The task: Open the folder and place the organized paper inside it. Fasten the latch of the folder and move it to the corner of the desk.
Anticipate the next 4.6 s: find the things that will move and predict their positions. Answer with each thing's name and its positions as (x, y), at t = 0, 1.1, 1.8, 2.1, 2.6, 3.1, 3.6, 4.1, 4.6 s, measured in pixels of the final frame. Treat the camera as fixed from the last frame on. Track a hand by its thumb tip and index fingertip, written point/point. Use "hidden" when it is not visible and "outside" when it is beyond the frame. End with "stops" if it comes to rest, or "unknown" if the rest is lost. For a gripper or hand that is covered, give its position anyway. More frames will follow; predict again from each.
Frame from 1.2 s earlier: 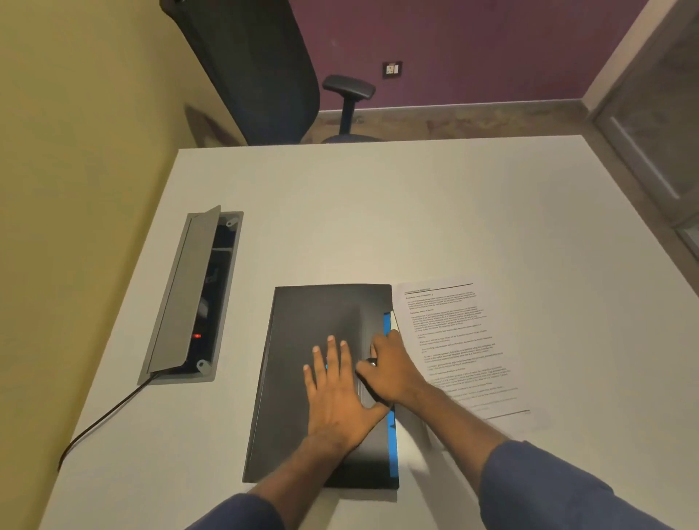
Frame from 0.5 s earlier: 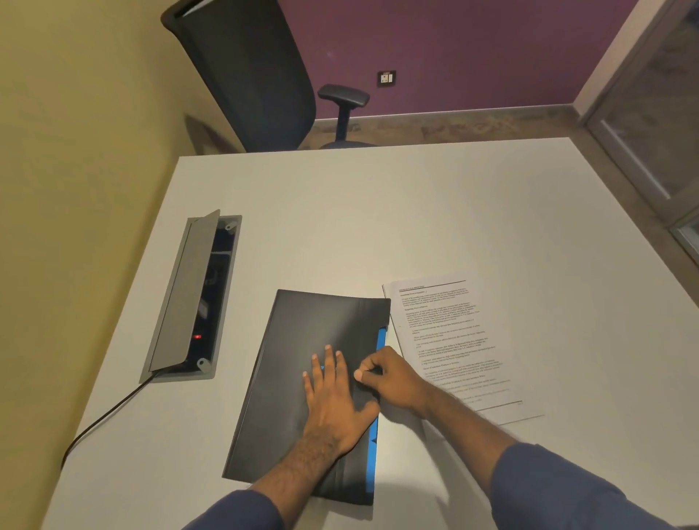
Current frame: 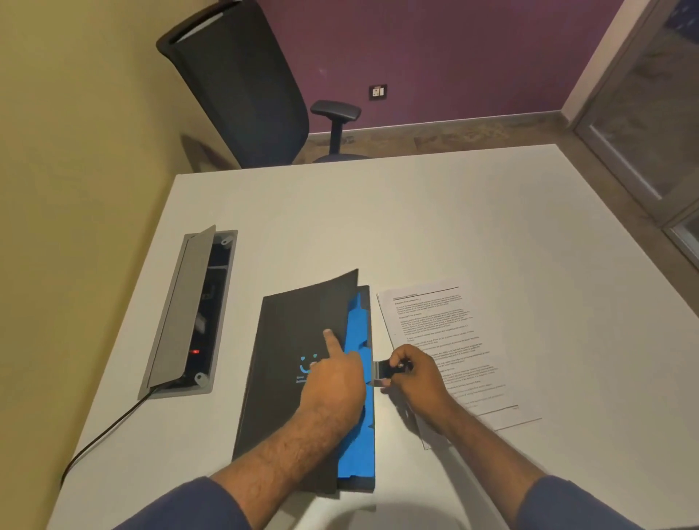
black folder with blue dividers: (307, 386) (330, 379) (335, 361) (328, 365) (335, 368) (342, 364) (343, 364) (345, 369) (351, 369)
stack of printed white papers: (448, 356) (444, 361) (494, 303) (463, 328) (392, 327) (363, 354) (401, 343) (401, 343) hidden
left hand: (344, 381)/(347, 355) (364, 364)/(361, 328) (342, 339)/(342, 305) (342, 341)/(345, 308) (360, 343)/(357, 314) (352, 338)/(353, 308) (367, 344)/(360, 304) (390, 355)/(390, 324) (405, 390)/(393, 348)
right hand: (398, 384)/(394, 371) (471, 374)/(494, 371) (519, 330)/(514, 310) (492, 336)/(480, 315) (407, 327)/(405, 306) (345, 353)/(359, 338) (395, 356)/(398, 323) (427, 351)/(427, 340) (434, 356)/(426, 353)

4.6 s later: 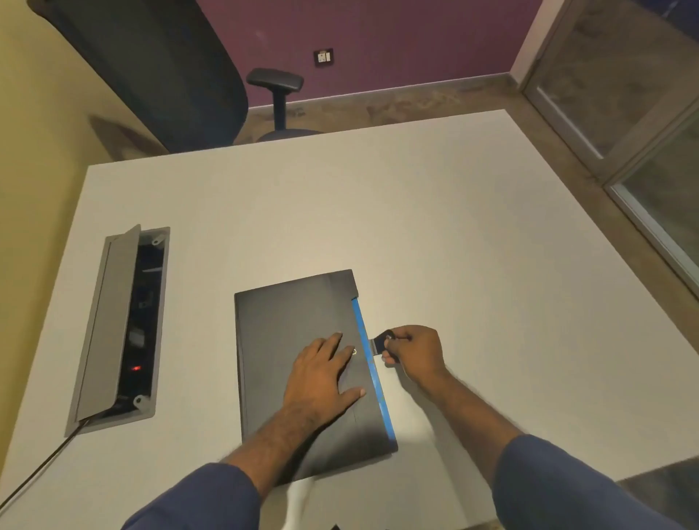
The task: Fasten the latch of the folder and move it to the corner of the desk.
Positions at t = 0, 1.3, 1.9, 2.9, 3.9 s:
black folder with blue dividers: (308, 372) (308, 370) (308, 372) (258, 367) (226, 381)
left hand: (365, 386)/(351, 342) (363, 393)/(340, 341) (269, 390)/(231, 385) (194, 411)/(199, 377) (168, 430)/(147, 406)
right hand: (393, 347)/(384, 346) (357, 368)/(355, 360) (364, 373)/(378, 372) (324, 369)/(332, 388) (274, 379)/(298, 371)

